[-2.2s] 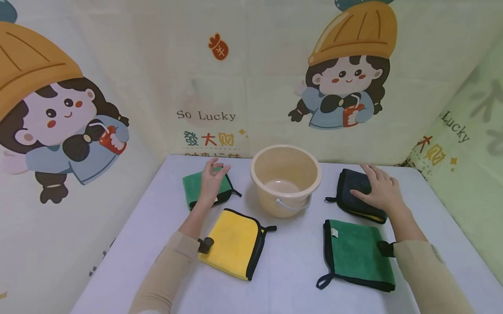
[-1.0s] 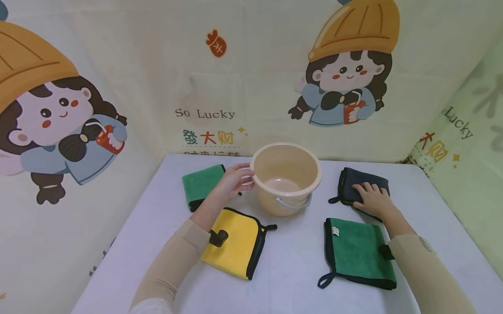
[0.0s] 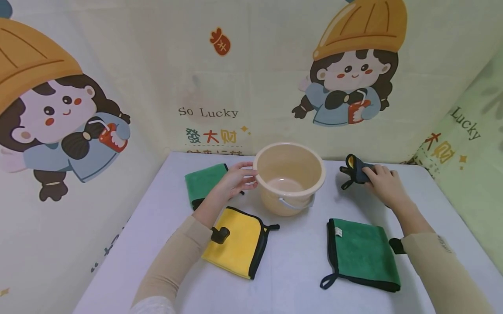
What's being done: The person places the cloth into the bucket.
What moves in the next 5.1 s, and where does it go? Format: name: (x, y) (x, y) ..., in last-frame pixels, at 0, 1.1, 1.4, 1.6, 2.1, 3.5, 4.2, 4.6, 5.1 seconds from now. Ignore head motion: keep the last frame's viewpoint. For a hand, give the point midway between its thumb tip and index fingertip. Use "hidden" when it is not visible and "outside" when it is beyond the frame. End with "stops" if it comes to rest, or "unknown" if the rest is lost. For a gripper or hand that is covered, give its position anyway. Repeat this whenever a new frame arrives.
dark gray folded cloth: (363, 170) (294, 145) (286, 154) (286, 156) (281, 162) (279, 173) (287, 177) stops
right hand: (368, 179) (297, 158) (287, 167) (284, 171) (277, 178) (277, 188) (291, 163) (322, 172) (354, 207)

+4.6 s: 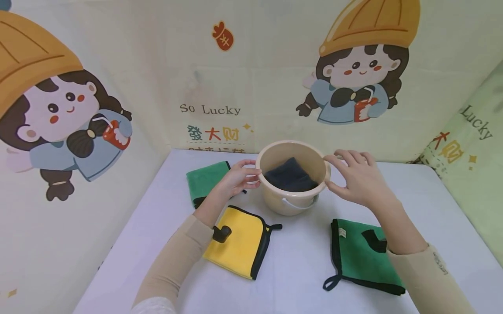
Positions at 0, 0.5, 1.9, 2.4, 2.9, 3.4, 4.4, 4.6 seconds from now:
green folded cloth: (365, 255) (365, 255) (365, 252) (365, 249) (365, 248) (368, 226) (351, 161) (337, 153)
right hand: (328, 172) (360, 209) (353, 260) (354, 253) (354, 252) (369, 233) (346, 172) (334, 163)

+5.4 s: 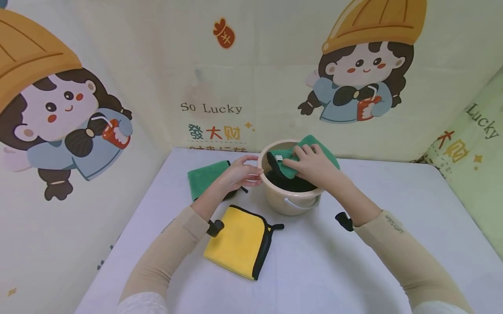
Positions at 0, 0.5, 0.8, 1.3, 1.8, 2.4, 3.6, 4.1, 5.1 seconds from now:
green folded cloth: (302, 160) (296, 163) (292, 165) (291, 168) stops
left hand: (261, 164) (261, 164) (262, 164) (261, 164) (261, 165) (261, 164) (261, 164) (259, 165) (239, 248)
right hand: (289, 170) (278, 177) (278, 180) (278, 185) (279, 187) (320, 133) (328, 160) stops

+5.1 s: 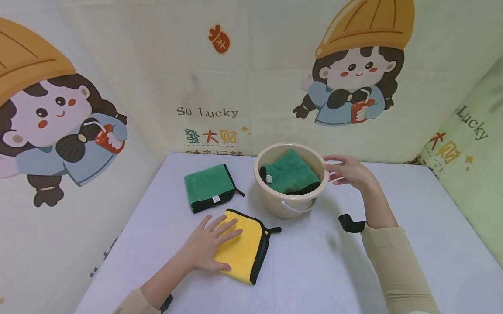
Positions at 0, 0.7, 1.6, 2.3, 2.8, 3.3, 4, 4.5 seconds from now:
yellow folded cloth: (237, 246) (238, 245) (240, 239) (231, 216) (219, 184) (221, 161) (255, 153) (287, 160)
left hand: (236, 252) (237, 257) (240, 251) (228, 223) (216, 192) (217, 168) (251, 158) (286, 166)

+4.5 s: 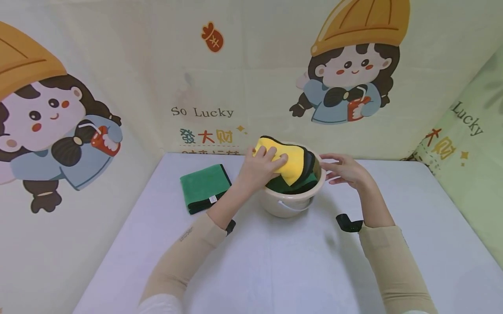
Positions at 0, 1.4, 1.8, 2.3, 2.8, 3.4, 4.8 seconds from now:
yellow folded cloth: (284, 160) (289, 174) (289, 173) (286, 176) stops
left hand: (282, 166) (295, 189) (295, 187) (292, 168) (240, 152) (208, 184) (210, 192)

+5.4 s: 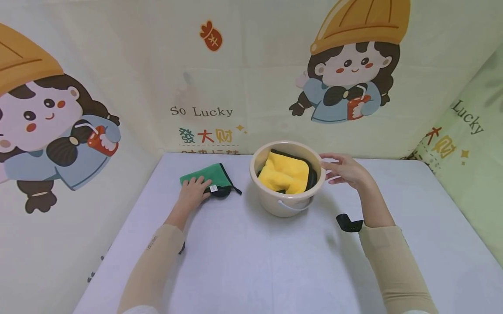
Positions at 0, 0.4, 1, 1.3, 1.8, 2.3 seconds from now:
green folded cloth: (207, 180) (207, 171) (224, 142) (245, 144) (279, 156) (289, 163)
left hand: (209, 188) (207, 174) (221, 144) (240, 145) (276, 158) (292, 170)

